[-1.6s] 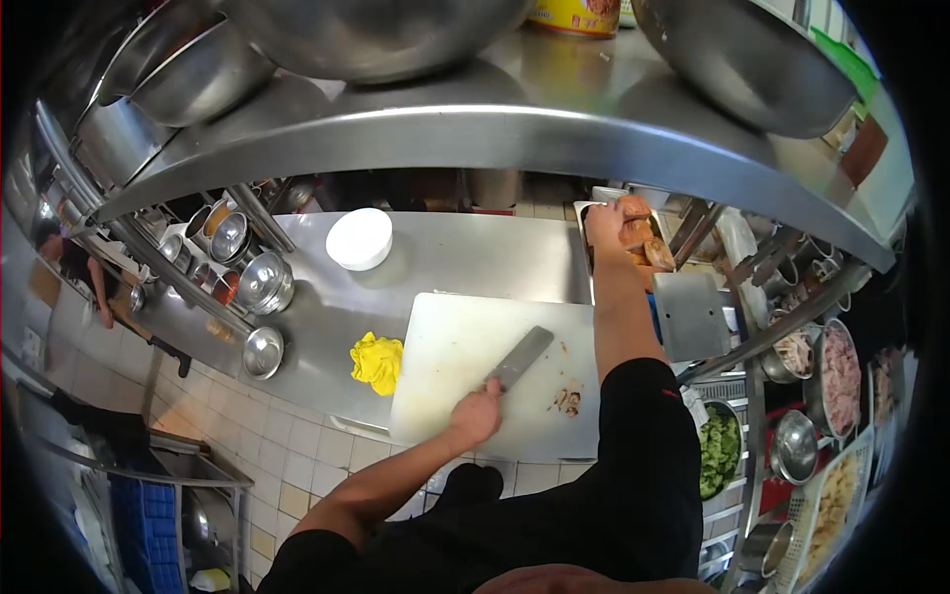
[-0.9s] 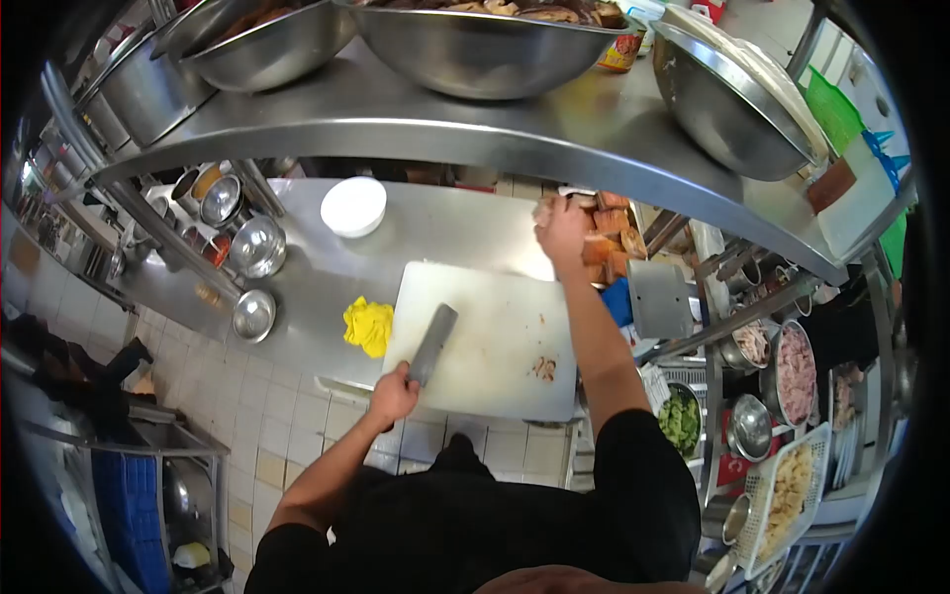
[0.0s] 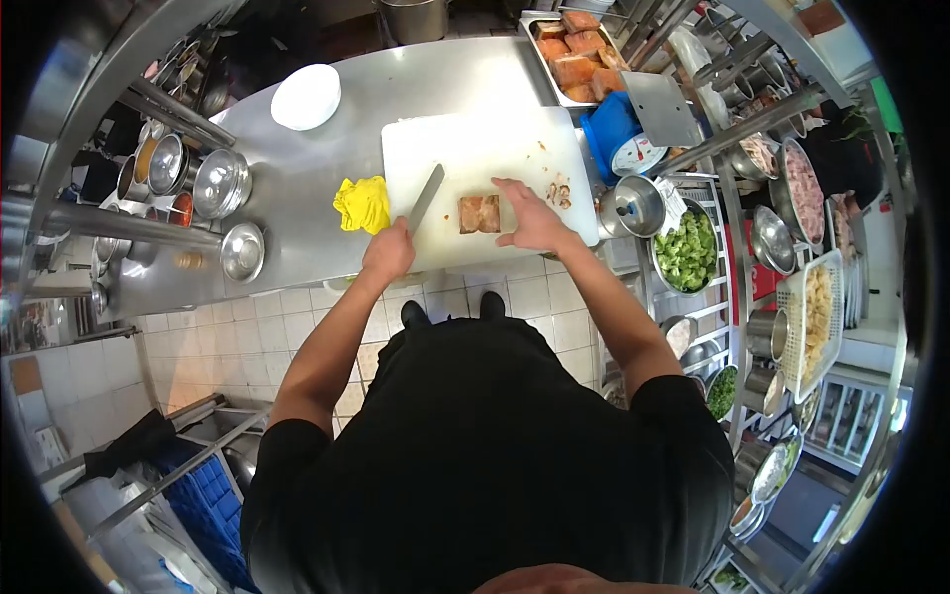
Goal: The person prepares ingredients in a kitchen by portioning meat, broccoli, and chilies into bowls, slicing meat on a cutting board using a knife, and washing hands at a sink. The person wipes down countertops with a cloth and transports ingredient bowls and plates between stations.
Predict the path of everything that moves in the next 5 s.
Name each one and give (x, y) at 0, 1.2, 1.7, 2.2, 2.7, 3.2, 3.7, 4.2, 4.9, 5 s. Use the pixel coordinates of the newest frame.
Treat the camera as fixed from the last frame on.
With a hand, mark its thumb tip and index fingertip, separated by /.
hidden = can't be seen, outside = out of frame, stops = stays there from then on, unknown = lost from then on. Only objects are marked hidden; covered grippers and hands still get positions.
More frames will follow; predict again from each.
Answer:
cleaver with red handle: (423, 202) (451, 197) (447, 199) (423, 194) (475, 204) (472, 211) (469, 195) (457, 209) (488, 214) (496, 195)
rectangular pork belly piece: hidden hidden (603, 54) (480, 205) stops
left hand: (407, 236)/(402, 233) (443, 240)/(439, 231) (437, 240)/(434, 232) (413, 232)/(408, 230) (452, 250)/(447, 244) (462, 248)/(455, 241) (455, 234)/(447, 229) (446, 243)/(440, 237) (480, 254)/(473, 246) (486, 243)/(480, 233)
right hand: (498, 235)/(503, 190) (600, 41)/(600, 37) (600, 35)/(598, 24) (506, 217)/(493, 203) (487, 232)/(487, 200) (489, 232)/(490, 200) (481, 224)/(482, 196) (479, 222)/(480, 195) (500, 233)/(502, 208) (500, 231)/(503, 207)

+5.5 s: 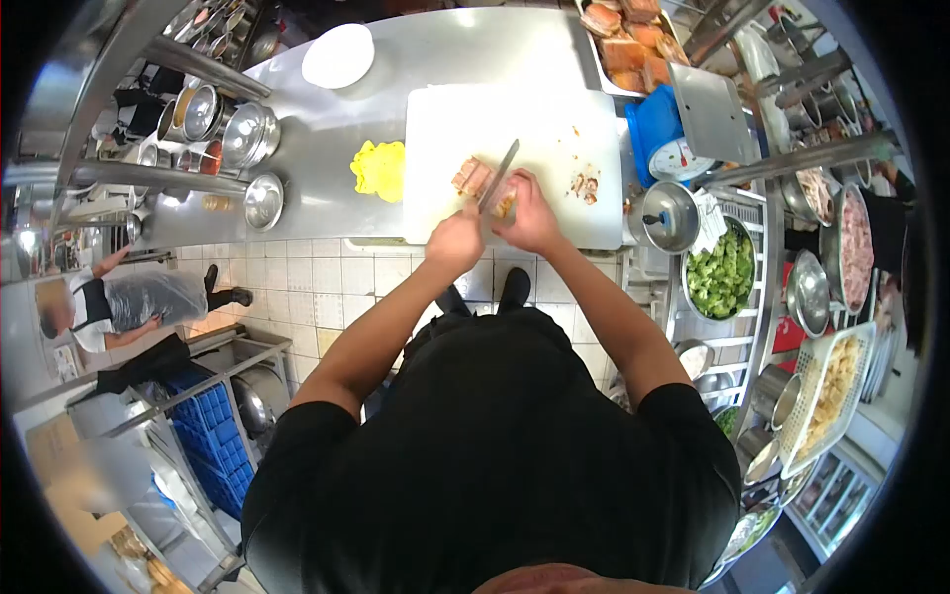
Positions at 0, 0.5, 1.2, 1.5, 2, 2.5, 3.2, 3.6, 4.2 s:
cleaver with red handle: (496, 180) (449, 151) (443, 166) stops
rectangular pork belly piece: (484, 187) (517, 190) (660, 311) (678, 288) (690, 255) (690, 288) (510, 274) (204, 214) (130, 251)
blue basting brush with black handle: (656, 218) (656, 218) (660, 216) (692, 221) (693, 273) hidden hidden hidden hidden
small steel bowl: (248, 135) (248, 135) (248, 135) (248, 135) (248, 135) (248, 135) (204, 144) (150, 220) (125, 252)
left hand: (474, 222)/(467, 216) (447, 188)/(441, 171) (657, 218)/(657, 212) (701, 206)/(698, 198) (695, 273)/(700, 266) (659, 238)/(660, 218) (224, 153)/(227, 148) (183, 243)/(181, 236) (141, 266)/(139, 261)
right hand: (496, 216)/(505, 181) (512, 185)/(516, 167) (684, 318)/(664, 291) (704, 294)/(688, 269) (715, 263)/(699, 239) (719, 295)/(705, 276) (488, 266)/(472, 244) (134, 248)/(142, 222) (143, 285)/(142, 271)

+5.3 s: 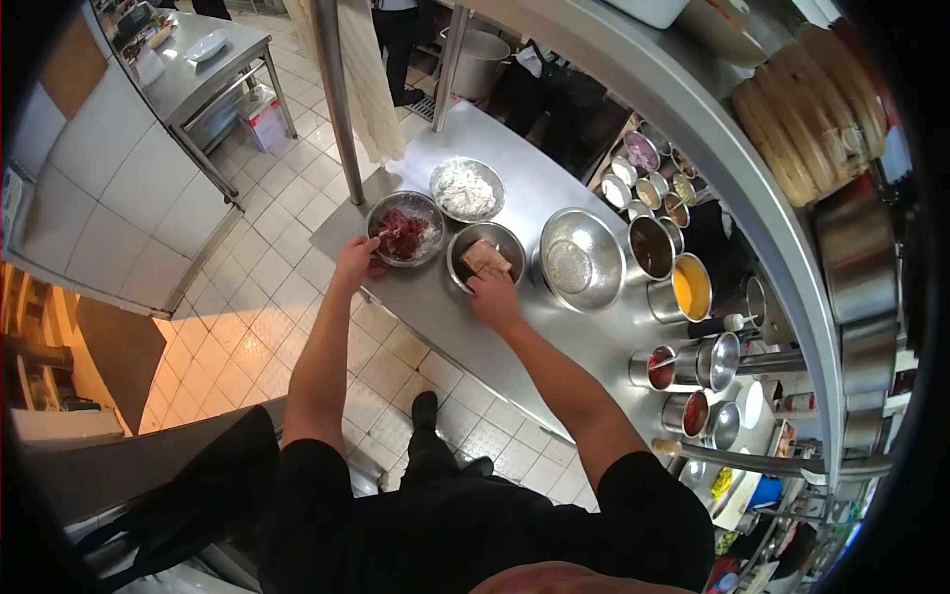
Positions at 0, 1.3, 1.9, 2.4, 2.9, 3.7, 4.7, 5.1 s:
rectangular pork belly piece: (485, 260) (604, 356) hidden hidden hidden hidden hidden hidden
small steel bowl: (485, 257) (604, 356) hidden hidden hidden hidden hidden hidden
small steel bowl: (721, 423) (746, 453) (722, 522) (702, 535) stops
steel bowl of red meat: (405, 229) (607, 350) hidden hidden hidden hidden hidden hidden
handful of broccoli florets: hidden hidden hidden hidden hidden (727, 529) (709, 531) (708, 531)
left hand: (378, 238)/(377, 244) (539, 487)/(534, 486) (635, 549)/(632, 548) (697, 537)/(698, 538) stops
right hand: (473, 295)/(473, 285) (747, 463)/(751, 459) (715, 533)/(717, 532) (708, 533)/(709, 528) (712, 527)/(720, 525) (723, 530)/(728, 528) (708, 523)/(717, 519) (709, 521)/(714, 519)

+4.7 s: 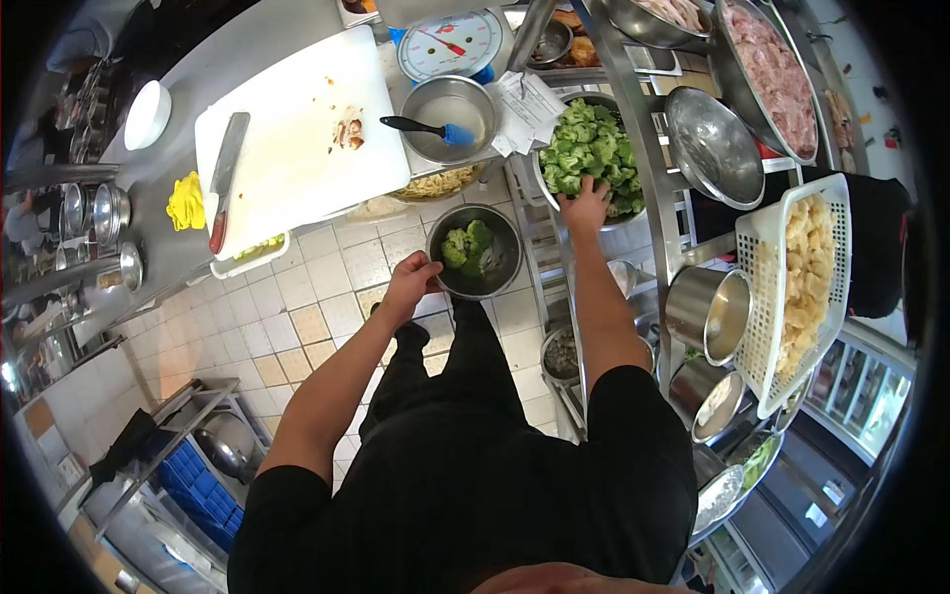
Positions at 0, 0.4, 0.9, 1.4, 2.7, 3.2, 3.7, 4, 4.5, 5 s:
small steel bowl: (473, 251) (481, 253) (496, 241) (519, 228) outside outside outside stops
handful of broccoli florets: (468, 245) (474, 245) (489, 235) (506, 222) hidden hidden hidden hidden hidden hidden
handful of broccoli florets: hidden hidden (585, 176) (537, 226) hidden hidden hidden hidden hidden hidden
broccoli floret: hidden hidden hidden hidden (596, 205) outside outside stops
left hand: (440, 264)/(433, 270) (444, 266)/(437, 271) (461, 256)/(453, 262) (489, 242)/(480, 249) outside outside outside outside outside outside
right hand: (562, 198)/(591, 174) (564, 188)/(592, 174) (567, 183)/(594, 172) (534, 236)/(554, 203) (583, 207)/(590, 195) outside (594, 213)/(600, 205) (612, 231)/(618, 224) (615, 243)/(618, 238) (619, 239)/(622, 233)

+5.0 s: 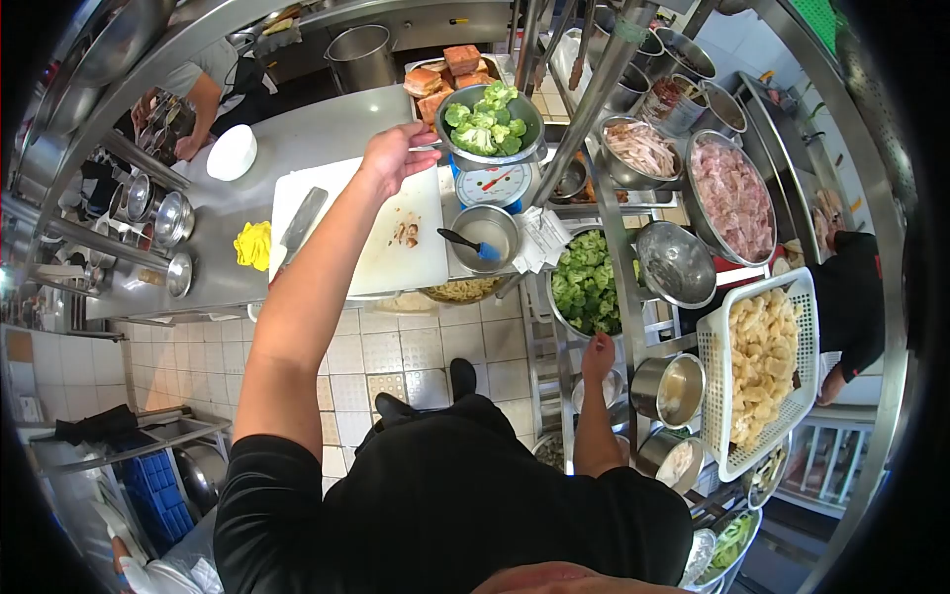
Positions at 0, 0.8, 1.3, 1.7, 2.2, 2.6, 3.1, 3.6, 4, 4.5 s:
small steel bowl: (490, 125) (490, 124) (428, 172) (326, 316) (281, 398) (186, 372) (112, 316) (176, 256) (181, 243) (181, 243)
large steel bowl of broccoli: (589, 282) (589, 282) (585, 271) (596, 301) stops
broccoli floret: (499, 95) (501, 95) (432, 135) hidden hidden hidden hidden hidden hidden hidden
yellow cloth: (254, 245) (254, 245) (254, 245) (254, 245) (254, 245) (254, 245) (225, 222) (217, 235) stops
left hand: (418, 124)/(430, 131) (432, 119)/(440, 132) (383, 192)/(378, 199) (306, 338)/(301, 349) (268, 405)/(266, 412) (183, 386)/(183, 391) (112, 329)/(113, 333) (169, 272)/(175, 269) (169, 322)/(177, 325) (145, 323)/(148, 322)
right hand: (595, 336)/(599, 332) (584, 333)/(594, 327) (586, 284)/(606, 272) (597, 279)/(606, 276) (246, 377)/(242, 345) (191, 305)/(189, 280) (212, 234)/(209, 226) (217, 356)/(226, 346) (258, 485)/(266, 486) (346, 423)/(357, 424)

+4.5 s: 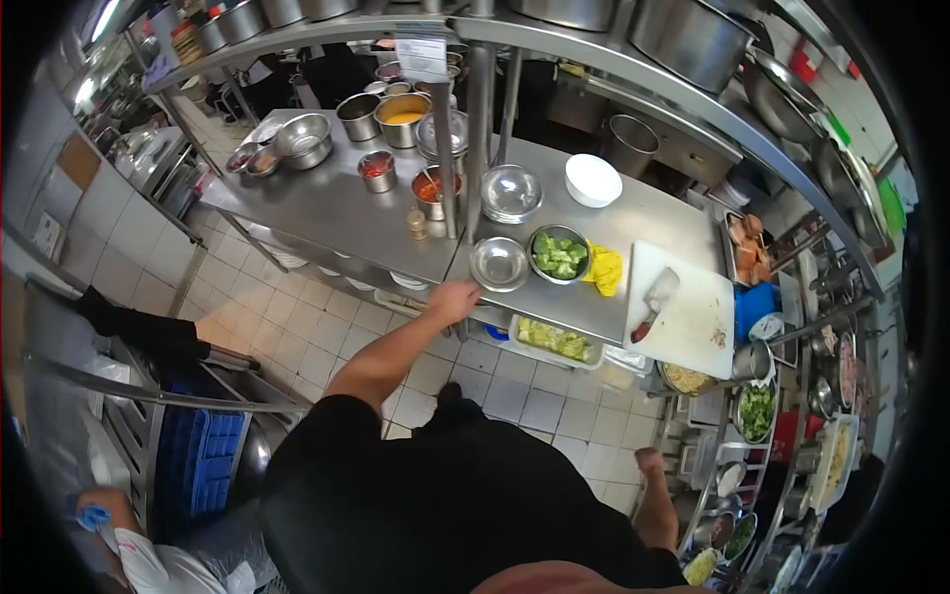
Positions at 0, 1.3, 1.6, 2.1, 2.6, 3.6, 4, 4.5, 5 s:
small steel bowl: (511, 193) (647, 176) (646, 296) (685, 401) (699, 424) (770, 520) (776, 517) (778, 485) (619, 468)
shallow steel lid: hidden (774, 540) (774, 540) (792, 533) (792, 552) (793, 559) (793, 559) (793, 559) hidden
few dried red chilies: hidden hidden hidden hidden hidden (799, 526) (781, 520) (782, 488) (622, 482)
left hand: (475, 295)/(471, 295) (649, 176)/(639, 177) (650, 300)/(648, 307) (698, 409)/(693, 409) (711, 434)/(705, 434) (773, 513)/(776, 514) (778, 511)/(780, 513) (773, 485)/(779, 486) (599, 476)/(596, 470)
right hand: (633, 455)/(633, 458) (547, 548)/(552, 542) (731, 539)/(732, 542) (789, 543)/(789, 545) (789, 555)/(792, 556) (801, 528)/(803, 523) (804, 523)/(804, 520) (788, 503)/(789, 498) (652, 466)/(650, 462)

